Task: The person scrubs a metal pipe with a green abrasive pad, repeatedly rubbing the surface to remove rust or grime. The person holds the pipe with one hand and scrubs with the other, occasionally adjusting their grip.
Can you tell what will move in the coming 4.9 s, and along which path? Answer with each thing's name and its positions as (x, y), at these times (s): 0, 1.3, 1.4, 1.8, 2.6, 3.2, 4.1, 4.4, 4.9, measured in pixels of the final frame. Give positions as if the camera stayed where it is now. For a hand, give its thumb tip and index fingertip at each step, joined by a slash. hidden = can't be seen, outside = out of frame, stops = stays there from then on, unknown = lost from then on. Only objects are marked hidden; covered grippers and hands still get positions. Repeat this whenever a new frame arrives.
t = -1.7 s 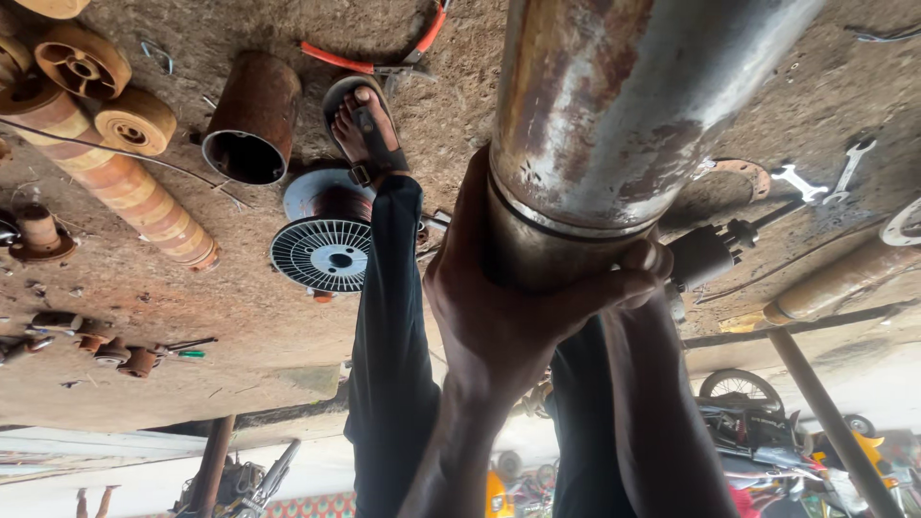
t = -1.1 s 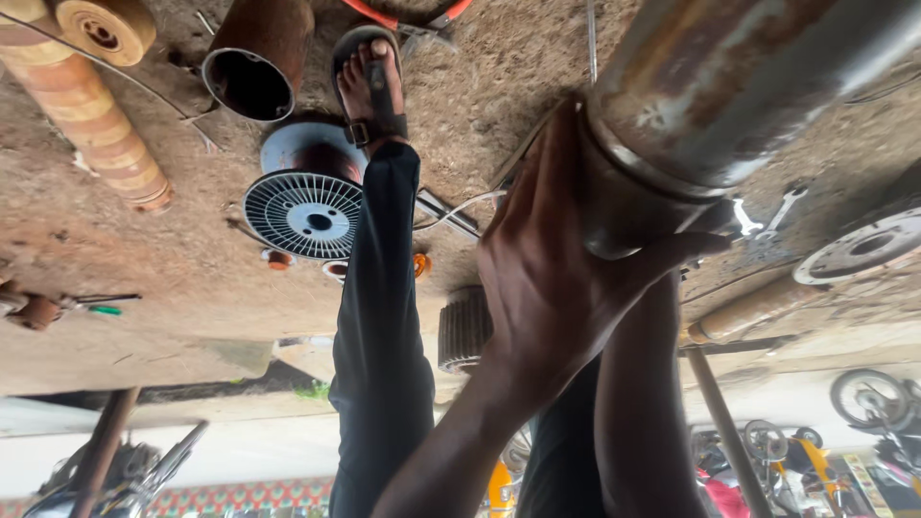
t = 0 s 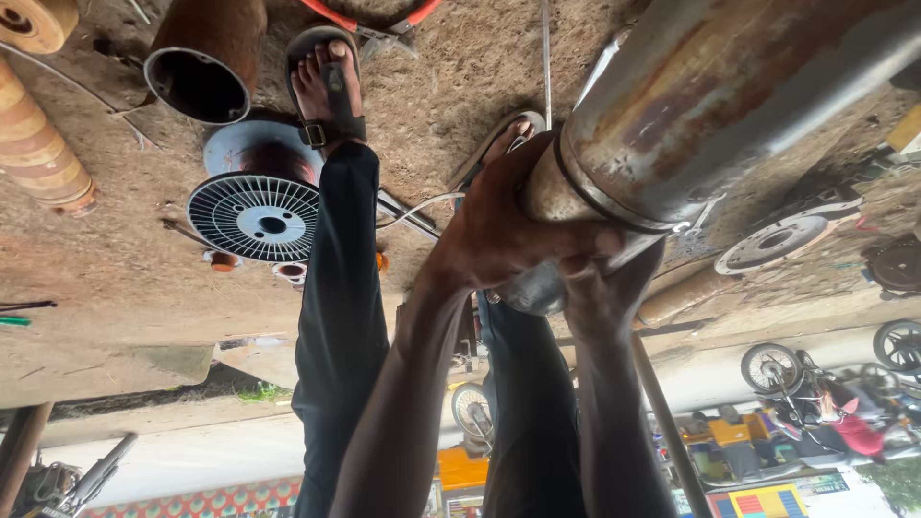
steel cylindrical end cap: (573, 237) (514, 233) (509, 235) (518, 235) (557, 228) (569, 230) (573, 223) (570, 216) (572, 212)
left hand: (602, 248)/(598, 158) (489, 198)/(505, 164) (489, 203)/(504, 156) (507, 194)/(509, 150) (544, 205)/(544, 133) (576, 220)/(580, 124) (629, 229)/(576, 110) (615, 228)/(582, 126) (570, 207)/(566, 120)
right hand: (572, 270)/(624, 176) (481, 241)/(600, 160) (491, 242)/(594, 162) (515, 243)/(605, 155) (522, 227)/(612, 169) (541, 239)/(625, 169) (585, 249)/(611, 150) (569, 238)/(602, 152) (544, 234)/(625, 158)

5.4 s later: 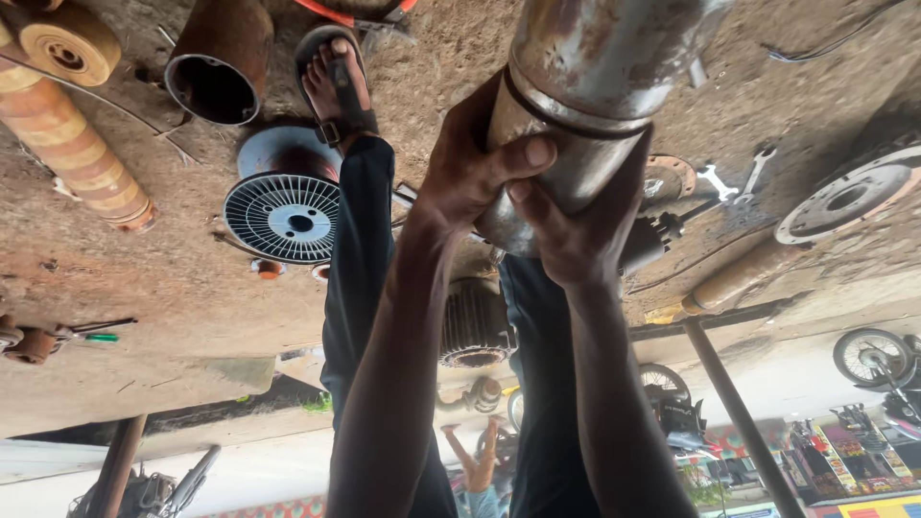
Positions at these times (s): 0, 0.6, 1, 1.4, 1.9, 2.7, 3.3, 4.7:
steel cylindrical end cap: (551, 173) (553, 174) (571, 155) (578, 142) (554, 176) (554, 144) (563, 163) (546, 153)
left hand: (542, 166)/(549, 82) (562, 162)/(549, 72) (610, 160)/(525, 67) (580, 153)/(526, 59) (559, 167)/(575, 104) (587, 156)/(540, 70) (535, 169)/(572, 91) (563, 183)/(562, 80)
right hand: (517, 195)/(605, 111) (538, 185)/(605, 106) (596, 191)/(606, 98) (561, 213)/(619, 100) (516, 185)/(634, 120) (557, 205)/(601, 94) (499, 203)/(640, 110) (488, 194)/(621, 113)

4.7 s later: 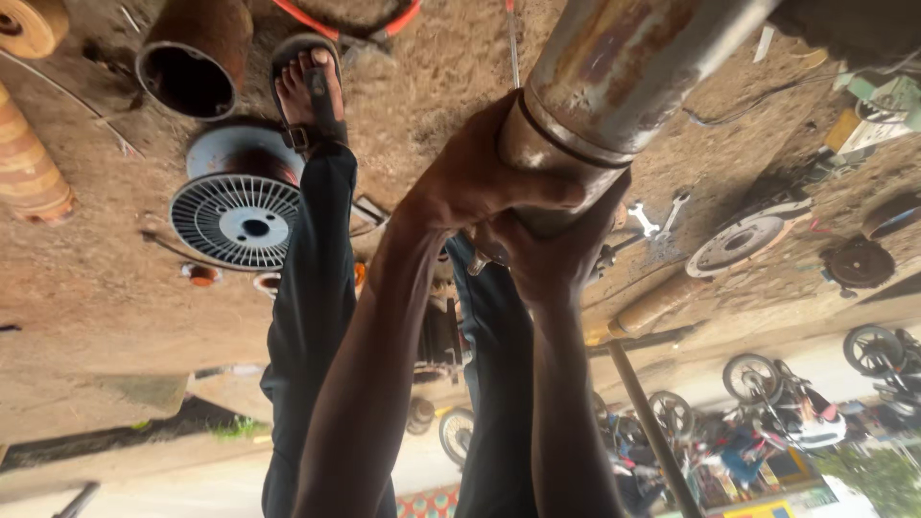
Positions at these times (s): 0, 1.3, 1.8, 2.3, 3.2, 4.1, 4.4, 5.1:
steel cylindrical end cap: (548, 176) (577, 181) (558, 193) (549, 183) (566, 164) (551, 189) (550, 169) (542, 185)
left hand: (569, 204)/(567, 111) (633, 210)/(547, 99) (596, 223)/(563, 142) (576, 210)/(579, 115) (620, 200)/(536, 89) (587, 221)/(563, 131) (593, 196)/(538, 98) (555, 218)/(570, 137)
right hand: (487, 208)/(617, 147) (551, 235)/(582, 133) (515, 242)/(580, 157) (490, 221)/(605, 156) (537, 207)/(593, 149) (526, 236)/(585, 147) (531, 224)/(574, 137) (488, 218)/(609, 157)

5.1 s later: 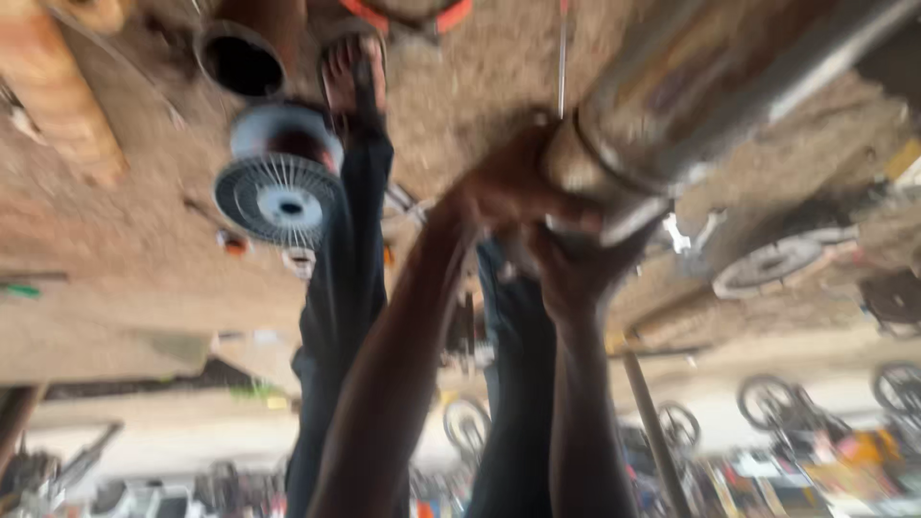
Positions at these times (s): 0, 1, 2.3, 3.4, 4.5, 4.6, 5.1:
steel cylindrical end cap: (583, 199) (570, 183) (599, 195) (605, 192) (633, 185) (634, 191) (565, 245)
left hand: (594, 234)/(615, 151) (568, 202)/(593, 124) (643, 212)/(585, 110) (664, 233)/(579, 108) (681, 227)/(598, 110) (703, 218)/(606, 101) (597, 282)/(546, 153)
right hand: (526, 228)/(656, 176) (508, 209)/(644, 162) (558, 243)/(635, 150) (585, 224)/(629, 130) (602, 229)/(628, 159) (609, 228)/(630, 149) (510, 293)/(559, 223)

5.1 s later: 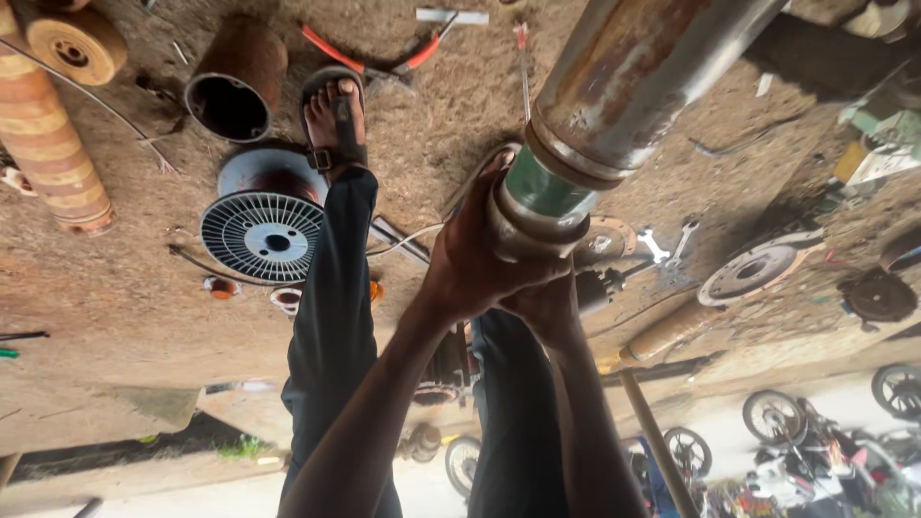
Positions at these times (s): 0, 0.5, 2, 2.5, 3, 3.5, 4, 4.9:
steel cylindrical end cap: (532, 237) (497, 265) (503, 241) (501, 250) (504, 248) (505, 239) (510, 234) (541, 193)
left hand: (563, 267)/(503, 148) (521, 317)/(483, 227) (501, 278)/(483, 195) (515, 284)/(498, 186) (520, 276)/(500, 174) (525, 265)/(502, 167) (527, 250)/(504, 158) (534, 201)/(504, 101)
right hand: (486, 291)/(529, 221) (453, 332)/(474, 264) (475, 293)/(526, 205) (471, 292)/(525, 200) (498, 287)/(505, 209) (490, 283)/(511, 198) (501, 270)/(517, 190) (544, 238)/(556, 165)

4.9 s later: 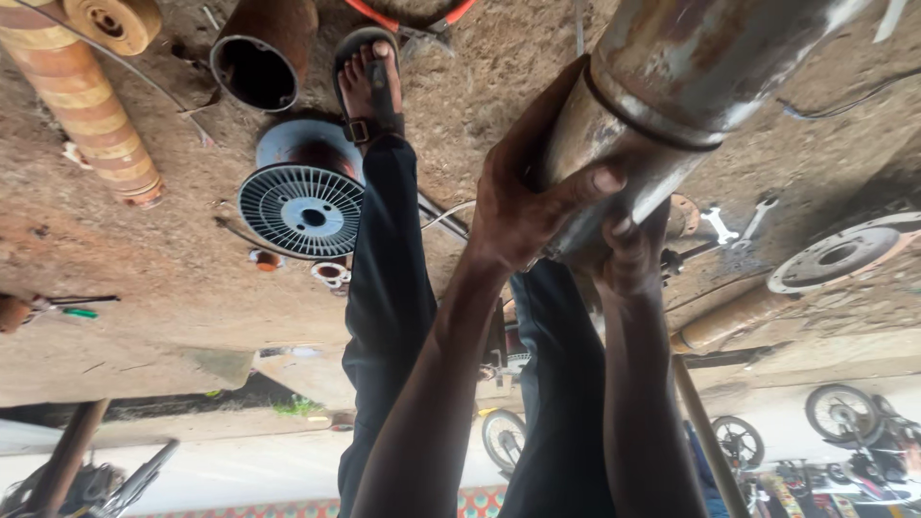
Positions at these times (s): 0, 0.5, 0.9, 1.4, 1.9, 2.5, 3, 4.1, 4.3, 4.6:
steel cylindrical end cap: (612, 176) (594, 179) (593, 189) (599, 184) (602, 188) (597, 194) (585, 194) (624, 153) (629, 143) (618, 178)
left hand: (610, 187)/(573, 75) (605, 172)/(567, 69) (603, 178)/(567, 73) (608, 169)/(576, 70) (583, 158)/(597, 79) (574, 151)/(566, 51) (562, 114)/(597, 80) (616, 140)/(559, 72) (645, 151)/(564, 75) (567, 115)/(587, 80)
right hand: (614, 225)/(626, 144) (598, 220)/(619, 138) (585, 221)/(608, 154) (602, 215)/(630, 138) (571, 201)/(644, 123) (631, 222)/(608, 163) (593, 212)/(628, 124) (665, 193)/(610, 149) (676, 184)/(640, 153) (602, 181)/(623, 103)

